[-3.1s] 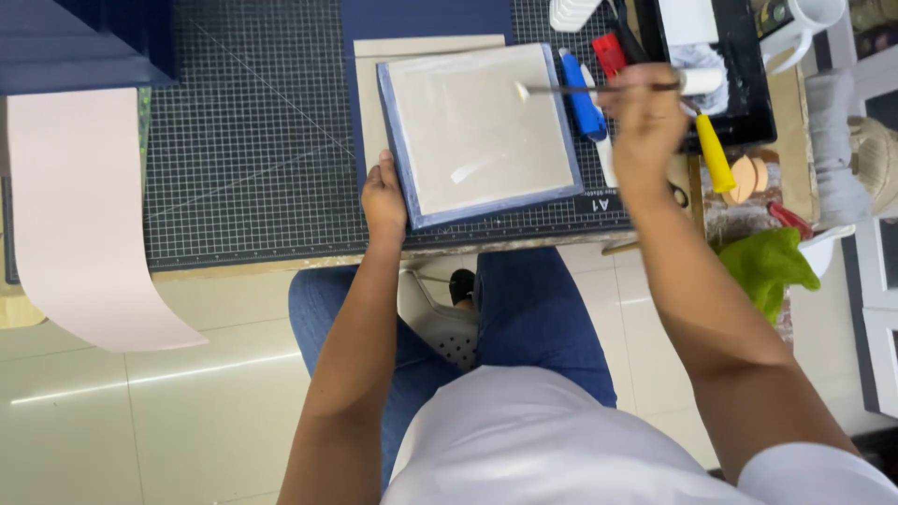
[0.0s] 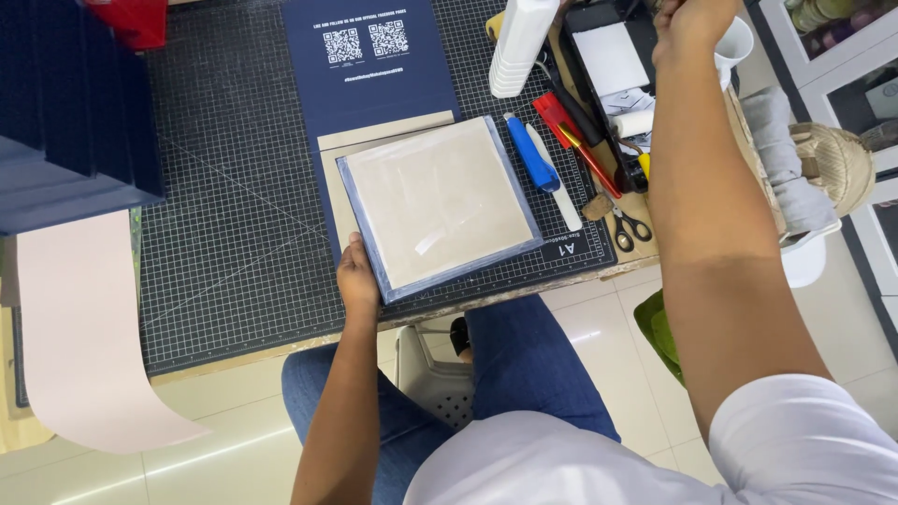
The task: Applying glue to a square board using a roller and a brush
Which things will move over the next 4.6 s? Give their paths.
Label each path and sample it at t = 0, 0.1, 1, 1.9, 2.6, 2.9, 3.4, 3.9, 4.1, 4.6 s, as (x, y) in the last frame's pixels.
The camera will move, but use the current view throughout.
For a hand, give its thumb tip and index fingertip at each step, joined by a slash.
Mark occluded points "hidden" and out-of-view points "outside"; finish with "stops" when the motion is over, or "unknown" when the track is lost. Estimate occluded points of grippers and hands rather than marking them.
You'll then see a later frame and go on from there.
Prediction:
thin dark-handled glue brush: hidden hidden (503, 185) (492, 181) (506, 230) (493, 237) (477, 272) (502, 209) (511, 186) (531, 214)

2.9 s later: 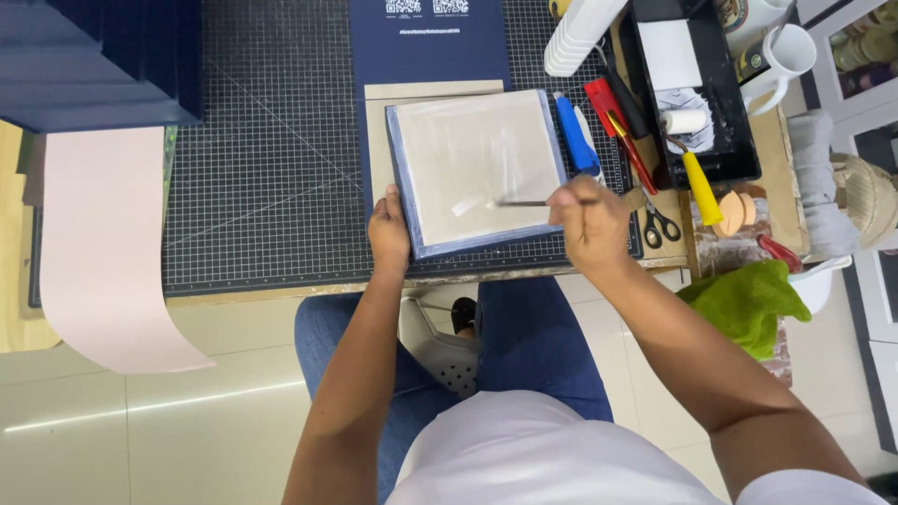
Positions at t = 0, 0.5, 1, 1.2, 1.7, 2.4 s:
thin dark-handled glue brush: (540, 203) (520, 236) (552, 178) (563, 157) (577, 189) (619, 168)
right hand: (564, 198)/(559, 213) (533, 222)/(530, 219) (621, 192)/(607, 198) (575, 188)/(569, 190) (627, 154)/(610, 177) (678, 138)/(655, 156)

